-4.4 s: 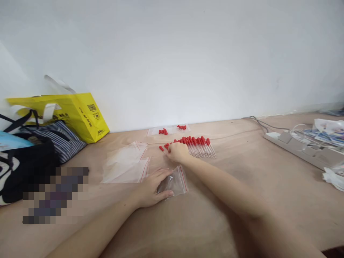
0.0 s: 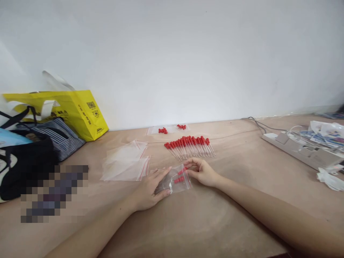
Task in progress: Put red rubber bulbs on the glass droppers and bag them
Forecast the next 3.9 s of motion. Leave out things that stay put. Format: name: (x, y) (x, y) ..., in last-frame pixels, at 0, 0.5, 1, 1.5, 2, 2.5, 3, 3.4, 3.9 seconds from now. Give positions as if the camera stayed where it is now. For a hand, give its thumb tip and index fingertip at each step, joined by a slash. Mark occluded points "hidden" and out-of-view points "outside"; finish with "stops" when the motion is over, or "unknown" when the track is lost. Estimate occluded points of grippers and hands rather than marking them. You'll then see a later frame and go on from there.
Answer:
glass dropper with red bulb: (177, 175) (172, 181) (172, 179) (172, 179) (172, 180) (172, 179) hidden hidden hidden
glass dropper with red bulb: hidden hidden hidden hidden (197, 164) (186, 175) (174, 186) (173, 184) (172, 183)
glass dropper with red bulb: (171, 150) (171, 150) (171, 150) (167, 153) (161, 157) (161, 157) (161, 157) (161, 157) hidden
right hand: (185, 172)/(185, 167) (183, 174)/(184, 165) (172, 150)/(174, 148) unknown

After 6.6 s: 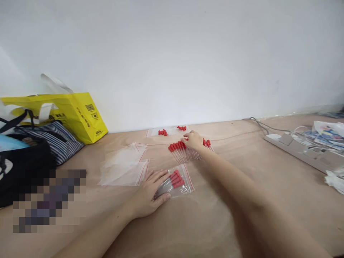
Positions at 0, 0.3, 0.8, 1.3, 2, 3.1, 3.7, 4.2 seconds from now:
clear zip bag with red seal line: (175, 182) (175, 182) (175, 182) (175, 183) (175, 182) (176, 185) (160, 169) (158, 164)
glass dropper with red bulb: hidden (186, 141) (198, 146) (201, 165) (187, 179) (173, 192) hidden hidden
right hand: (183, 138)/(184, 137) (183, 138)/(184, 139) (201, 132)/(202, 137) (209, 151)/(209, 156) (197, 168)/(198, 170) (190, 177)/(190, 174) (173, 176)/(167, 172) (175, 172)/(171, 169)

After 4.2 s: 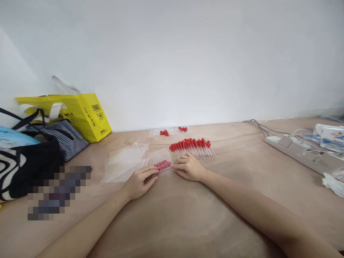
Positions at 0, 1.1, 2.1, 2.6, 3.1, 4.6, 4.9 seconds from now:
clear zip bag with red seal line: (160, 162) (163, 162) (163, 162) (161, 161) (162, 161) (161, 150) (161, 150)
clear zip bag with red seal line: (119, 173) (119, 173) (119, 173) (119, 173) (119, 173) (126, 159) (177, 180)
left hand: (156, 177)/(161, 172) (161, 172)/(163, 173) (153, 173)/(158, 171) (155, 172)/(159, 171) (153, 171)/(156, 173) (135, 165)/(137, 165) (178, 185)/(183, 180)
right hand: (176, 170)/(172, 168) (175, 165)/(179, 169) (174, 166)/(174, 169) (161, 169)/(164, 173) (176, 164)/(178, 168) (194, 184)/(187, 179) (193, 183)/(187, 178)

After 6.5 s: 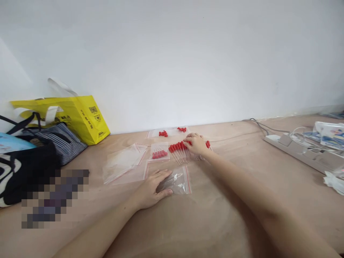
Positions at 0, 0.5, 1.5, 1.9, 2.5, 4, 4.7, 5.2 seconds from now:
glass dropper with red bulb: hidden hidden (191, 167) (175, 182) (171, 178) stops
glass dropper with red bulb: hidden hidden hidden hidden hidden (183, 174) (173, 182) (174, 182)
right hand: (185, 144)/(184, 143) (181, 143)/(180, 143) (199, 161)/(200, 161) (186, 178)/(183, 179) (178, 143)/(179, 143) (189, 170)/(189, 168) (182, 149)/(181, 149) (173, 144)/(174, 144)

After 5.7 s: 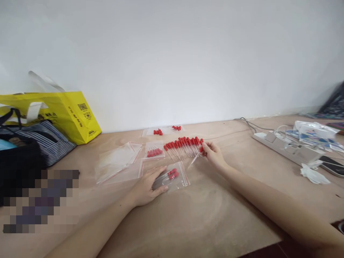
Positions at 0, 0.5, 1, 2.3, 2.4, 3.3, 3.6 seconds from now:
glass dropper with red bulb: (197, 156) (196, 159) (181, 174) (169, 181) stops
glass dropper with red bulb: hidden hidden hidden hidden hidden (193, 153) (197, 160)
right hand: (202, 142)/(203, 146) (203, 148)/(205, 151) (188, 167)/(189, 167) (181, 154)/(181, 156) (174, 152)/(176, 153) (191, 152)/(197, 136) (196, 156)/(201, 147)

